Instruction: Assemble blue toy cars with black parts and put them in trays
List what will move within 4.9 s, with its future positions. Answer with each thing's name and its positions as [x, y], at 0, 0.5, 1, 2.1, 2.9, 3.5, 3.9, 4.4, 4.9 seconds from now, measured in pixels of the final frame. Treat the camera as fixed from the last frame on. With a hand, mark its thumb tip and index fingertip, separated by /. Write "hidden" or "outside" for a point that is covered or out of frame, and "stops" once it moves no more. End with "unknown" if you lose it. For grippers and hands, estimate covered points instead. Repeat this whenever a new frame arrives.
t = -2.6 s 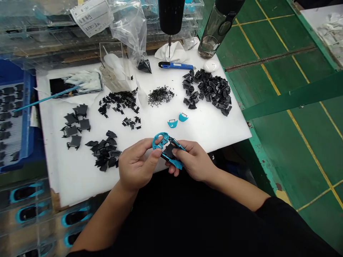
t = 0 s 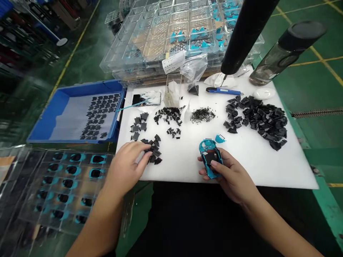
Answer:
blue toy car body: [211, 158] [214, 160] [216, 160] [205, 162] [205, 168] [211, 170] [206, 165] stops
black plastic insert: hidden hidden [180, 154] [190, 153] [201, 151] hidden hidden hidden hidden
white glue bottle: [186, 115] [186, 115] [186, 115] [186, 115] [186, 115] [185, 113] [178, 128] [187, 146] [189, 148]
left hand: [151, 154]/[153, 148] [162, 148]/[163, 149] [170, 152]/[181, 150] [188, 154]/[188, 152] [198, 153]/[201, 149] [189, 115]/[184, 107] [183, 131]/[173, 123] [195, 155]/[191, 140] [198, 157]/[193, 143]
right hand: [210, 159]/[207, 153] [213, 157]/[208, 155] [220, 152]/[210, 155] [212, 150]/[199, 147] [210, 153]/[196, 148] [207, 149]/[201, 149] [202, 148]/[198, 149] stops

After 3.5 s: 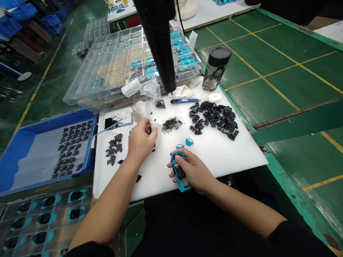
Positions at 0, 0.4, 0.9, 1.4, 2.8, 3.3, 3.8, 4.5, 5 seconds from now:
white glue bottle: [152, 126] [141, 143] [151, 158] [154, 158] [137, 160] [106, 126] [89, 117] [149, 147] [141, 145]
left hand: [155, 128]/[151, 122] [145, 145]/[137, 140] [157, 164]/[155, 151] [162, 165]/[157, 153] [141, 163]/[136, 156] [119, 125]/[109, 121] [114, 109]/[113, 108] [162, 140]/[162, 141] [156, 138]/[155, 139]

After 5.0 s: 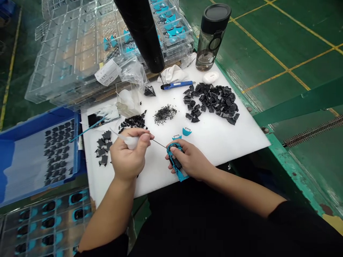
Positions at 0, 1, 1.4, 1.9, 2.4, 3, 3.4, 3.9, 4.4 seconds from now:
blue toy car body: [177, 162] [177, 162] [178, 162] [178, 164] [179, 163] [179, 163] [179, 163] [182, 158] [183, 156]
white glue bottle: [131, 142] [133, 141] [28, 102] [87, 109] [142, 114] [147, 120] stops
left hand: [147, 133]/[147, 133] [147, 133]/[148, 133] [60, 90]/[63, 89] [101, 103]/[95, 103] [150, 115]/[147, 112] [147, 130]/[134, 113] [139, 166]/[135, 160] [112, 178]/[106, 172] [137, 173]/[135, 169]
right hand: [170, 146]/[169, 150] [170, 147]/[169, 151] [170, 145]/[169, 150] [170, 146]/[169, 150] [170, 147]/[170, 150] [170, 148]/[170, 150] [169, 149]/[169, 151] [173, 143]/[172, 145] [179, 139]/[176, 139]

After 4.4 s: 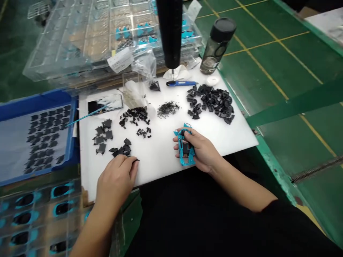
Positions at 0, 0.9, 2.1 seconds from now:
blue toy car body: [185, 147] [195, 146] [178, 150]
long thin blue brush: [86, 116] [91, 111] [72, 119]
left hand: [137, 162]/[135, 159] [78, 112]/[80, 119] [60, 128]/[55, 120]
right hand: [184, 131]/[180, 132] [191, 130]/[178, 132] [178, 131]/[165, 135]

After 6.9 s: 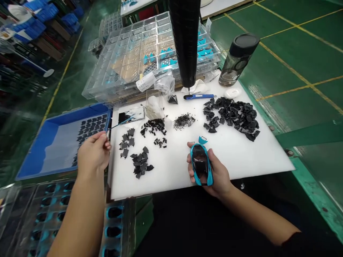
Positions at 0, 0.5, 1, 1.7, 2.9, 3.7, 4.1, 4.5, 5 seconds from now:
blue toy car body: [201, 165] [226, 168] [204, 171] [196, 175] [198, 165] [197, 165] [197, 165] [208, 162] [202, 164]
blue car hood piece: [194, 145] [194, 144] [185, 155] [188, 159] [193, 149] [193, 150] [193, 151] [206, 147] [200, 149]
tiny black plastic part: hidden hidden hidden hidden [154, 143] [166, 147] [179, 150] [184, 143] [177, 148]
left hand: [110, 135]/[109, 134] [193, 147]/[192, 144] [183, 151]/[184, 143] [188, 157]/[192, 158] [153, 145]/[154, 144] [165, 148]/[163, 145] [166, 156]/[168, 154] [177, 146]/[180, 144] [171, 149]/[173, 149]
right hand: [209, 146]/[189, 144] [235, 148]/[213, 144] [204, 150]/[188, 157] [195, 151]/[183, 164] [199, 147]/[184, 149] [199, 147]/[184, 149] [198, 147]/[183, 150] [212, 145]/[196, 146] [207, 147]/[191, 151]

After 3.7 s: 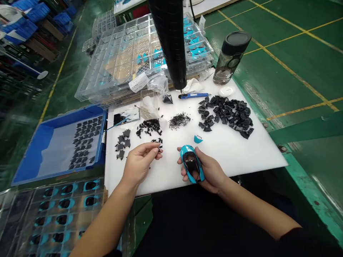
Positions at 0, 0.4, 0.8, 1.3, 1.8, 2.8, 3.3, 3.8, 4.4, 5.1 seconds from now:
blue toy car body: [192, 164] [192, 165] [202, 161] [196, 163] [186, 170] [181, 173] [180, 172] [200, 165] [192, 161] [192, 162]
blue car hood piece: [187, 150] [187, 151] [200, 146] [193, 149] [182, 155] [169, 166] [171, 165] hidden hidden hidden
tiny black plastic part: [160, 148] [174, 150] [178, 143] [171, 148] hidden hidden hidden hidden hidden hidden
black electric screwdriver: [170, 39] [170, 39] [170, 39] [170, 39] [170, 39] [170, 39] [170, 39] outside [97, 93] [111, 86]
left hand: [159, 149]/[158, 145] [161, 156]/[163, 155] [172, 146]/[175, 144] [165, 150]/[168, 149] [175, 167]/[182, 162] [170, 180]/[172, 150] [173, 178]/[174, 150] outside unknown
right hand: [193, 146]/[178, 149] [192, 146]/[178, 150] [206, 144]/[190, 145] [201, 146]/[186, 150] [187, 150]/[176, 161] [176, 188]/[176, 162] [176, 185]/[170, 169] [202, 156]/[194, 155] [195, 150]/[188, 151] [194, 150]/[188, 151]

